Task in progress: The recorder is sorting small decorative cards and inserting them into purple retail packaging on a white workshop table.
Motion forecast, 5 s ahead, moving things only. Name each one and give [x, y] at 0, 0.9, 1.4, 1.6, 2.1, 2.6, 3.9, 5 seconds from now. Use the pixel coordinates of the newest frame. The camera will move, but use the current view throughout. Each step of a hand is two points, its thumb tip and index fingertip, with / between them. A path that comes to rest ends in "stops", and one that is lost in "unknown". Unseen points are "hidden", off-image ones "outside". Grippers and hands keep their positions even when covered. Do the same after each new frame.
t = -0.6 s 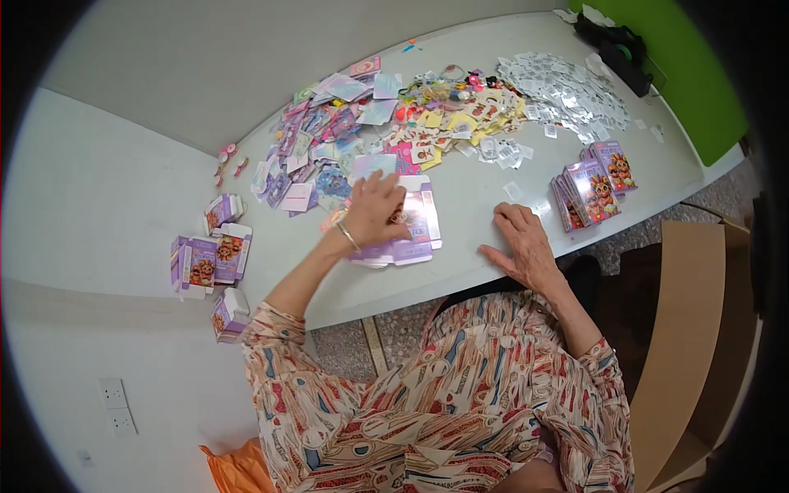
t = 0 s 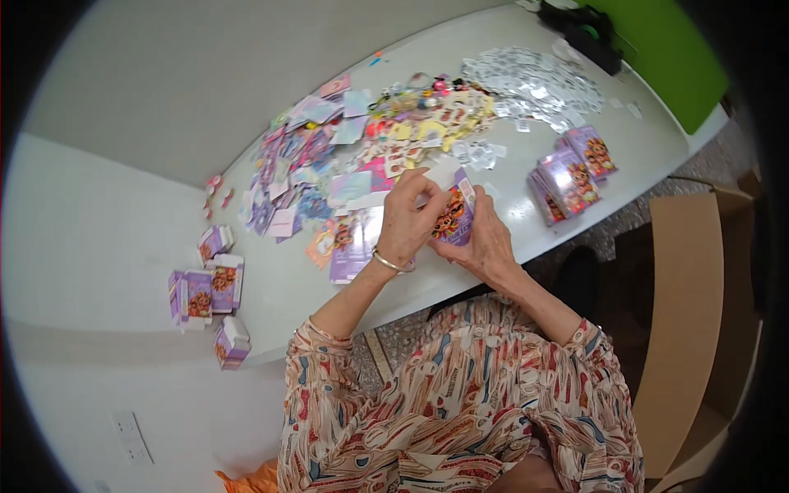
purple cartoon retail box: [452, 210] [498, 236] [503, 245] [503, 238] [500, 245] [505, 252] [498, 239] [507, 241]
left hand: [447, 195]/[437, 195] [473, 236]/[479, 206] [480, 252]/[489, 206] [485, 243]/[491, 196] [473, 219]/[478, 209] [474, 236]/[481, 218] [421, 189]/[420, 178] [474, 189]/[480, 175]
right hand: [436, 243]/[475, 189] [489, 261]/[499, 231] [496, 273]/[506, 244] [492, 265]/[503, 233] [494, 270]/[503, 235] [493, 273]/[505, 241] [488, 266]/[510, 214] [495, 268]/[530, 214]

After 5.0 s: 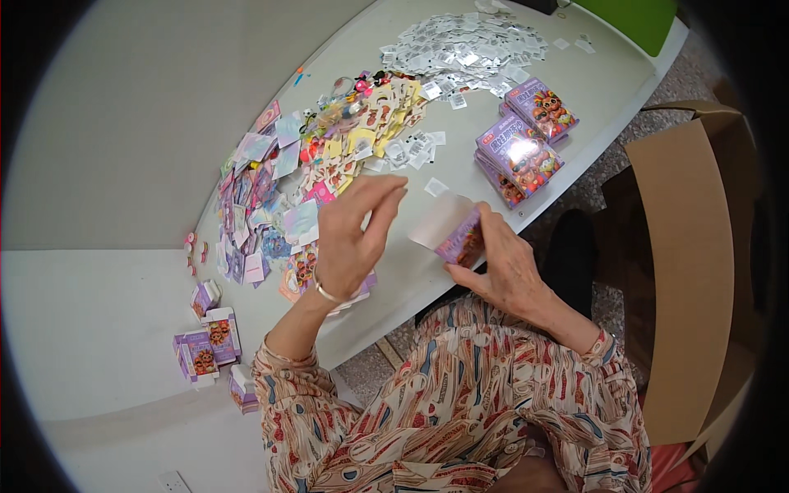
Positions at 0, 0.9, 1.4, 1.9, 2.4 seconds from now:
purple cartoon retail box: [461, 238] [493, 270] [499, 272] [435, 232] [443, 272]
small white barcode packet: [435, 187] [422, 190] [415, 192] [347, 215] [341, 213]
left hand: [400, 199]/[402, 182] [434, 197]/[432, 185] [416, 179]/[415, 180] [344, 207]/[347, 204] [340, 206]/[343, 200]
right hand: [456, 269]/[479, 202] [480, 290]/[509, 229] [483, 293]/[514, 231] [439, 209]/[433, 245] [444, 284]/[450, 264]

